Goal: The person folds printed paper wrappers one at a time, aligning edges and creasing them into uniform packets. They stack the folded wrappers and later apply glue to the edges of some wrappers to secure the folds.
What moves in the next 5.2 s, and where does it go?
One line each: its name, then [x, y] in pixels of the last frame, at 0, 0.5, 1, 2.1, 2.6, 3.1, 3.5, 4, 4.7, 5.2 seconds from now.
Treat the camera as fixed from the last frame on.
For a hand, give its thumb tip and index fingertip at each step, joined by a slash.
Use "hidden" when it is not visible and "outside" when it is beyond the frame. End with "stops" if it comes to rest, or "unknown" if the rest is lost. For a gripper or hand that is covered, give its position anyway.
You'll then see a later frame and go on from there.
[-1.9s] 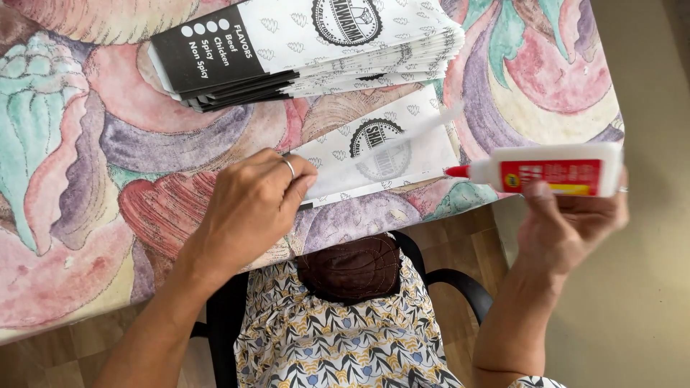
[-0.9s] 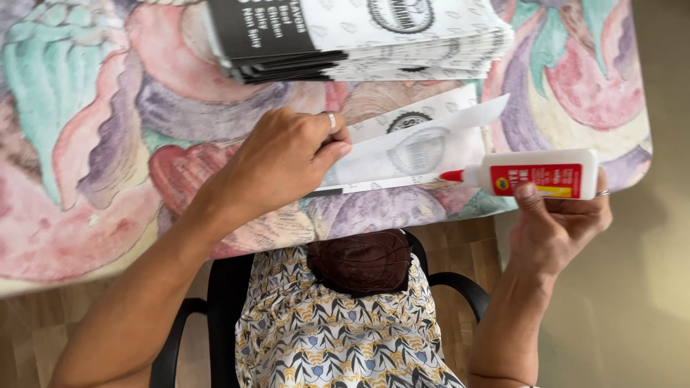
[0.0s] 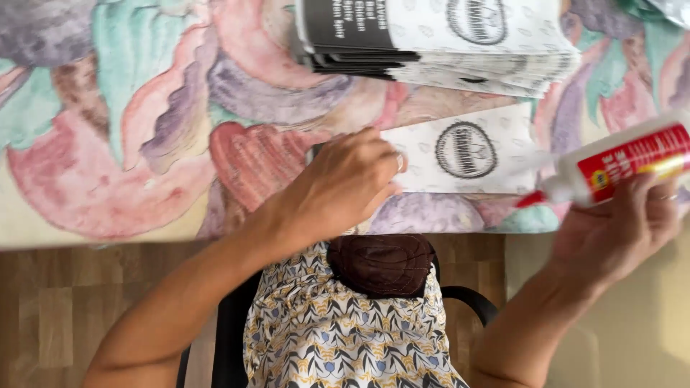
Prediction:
white glue bottle with red cap: [617, 164] [595, 156] stops
printed shawarma paper wrapper: [431, 157] [425, 154] [424, 154] [425, 158] [423, 157] [423, 158] [429, 156] [427, 156] [177, 115] [207, 130]
printed shawarma paper wrapper: [431, 24] [431, 24] [431, 24] [431, 24] [431, 24] [431, 24] [431, 24] [431, 24] [425, 145] [415, 147]
left hand: [395, 186]/[394, 171] [350, 197]/[362, 186] [360, 190]/[364, 184] [379, 215]/[382, 191] [468, 179]/[448, 124] [346, 185]/[315, 138] [347, 186]/[315, 138] [423, 222]/[408, 160] [159, 155]/[99, 132] [338, 195]/[353, 180]
right hand: [625, 168]/[625, 169] [509, 194]/[507, 189] [501, 190]/[502, 189] [470, 191]/[468, 135] [473, 194]/[475, 118] [472, 196]/[497, 102] [433, 275]/[445, 169] [550, 168]/[579, 121] [458, 164]/[457, 153] [489, 191]/[483, 184]

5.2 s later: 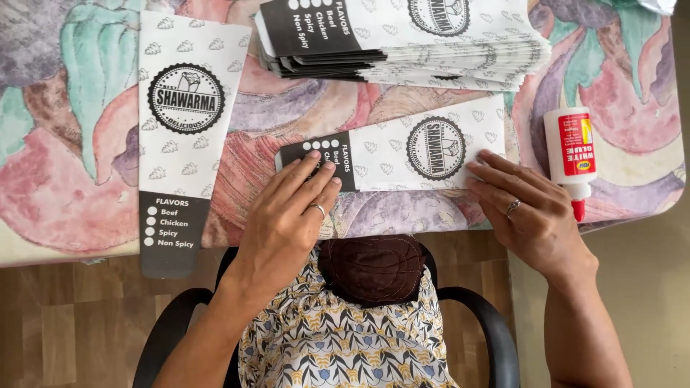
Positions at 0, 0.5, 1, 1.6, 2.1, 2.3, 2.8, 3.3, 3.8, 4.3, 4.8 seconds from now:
white glue bottle with red cap: [571, 151] [571, 151] [571, 151] [571, 151] [571, 151] [571, 151] [571, 151] [582, 154] [657, 192] [601, 192] [518, 190]
printed shawarma paper wrapper: [397, 151] [399, 152] [401, 153] [406, 157] [405, 157] [405, 158] [404, 157] [406, 157] [409, 157] [412, 154] [415, 151]
left hand: [322, 202]/[336, 187] [328, 195]/[336, 187] [332, 195]/[342, 192] [353, 193]/[358, 183] [362, 180]/[320, 138] [338, 189]/[297, 145] [338, 189]/[294, 147] [361, 207]/[363, 180] [352, 170]/[353, 172] [352, 160]/[350, 154] [355, 153]/[349, 152]
right hand: [475, 192]/[467, 185] [477, 189]/[473, 185] [469, 191]/[454, 187] [433, 195]/[440, 113] [435, 192]/[441, 109] [439, 190]/[464, 98] [451, 261]/[468, 161] [571, 162]/[606, 137] [647, 197]/[672, 192] [592, 195]/[628, 205] [513, 198]/[551, 197]

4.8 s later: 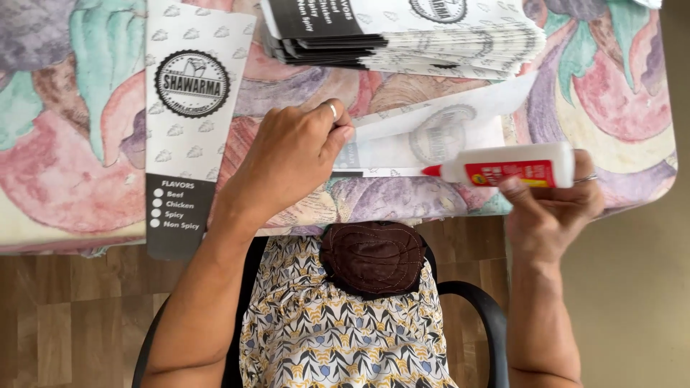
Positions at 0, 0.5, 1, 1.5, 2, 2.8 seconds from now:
white glue bottle with red cap: [507, 168] [370, 165] [443, 218] [564, 149] [561, 143] [574, 150]
printed shawarma paper wrapper: [408, 135] [413, 136] [399, 140] [381, 171] [176, 117] [181, 123]
printed shawarma paper wrapper: [399, 15] [399, 15] [399, 15] [399, 15] [398, 14] [393, 152]
left hand: [349, 134]/[344, 134] [347, 134]/[343, 142] [343, 199]/[348, 179] [332, 221]/[337, 208] [137, 180]/[112, 173] [341, 198]/[349, 179]
right hand: [503, 178]/[539, 177] [379, 184]/[404, 153] [450, 219]/[448, 178] [566, 130]/[595, 102] [439, 42]/[434, 34] [555, 155]/[600, 128]

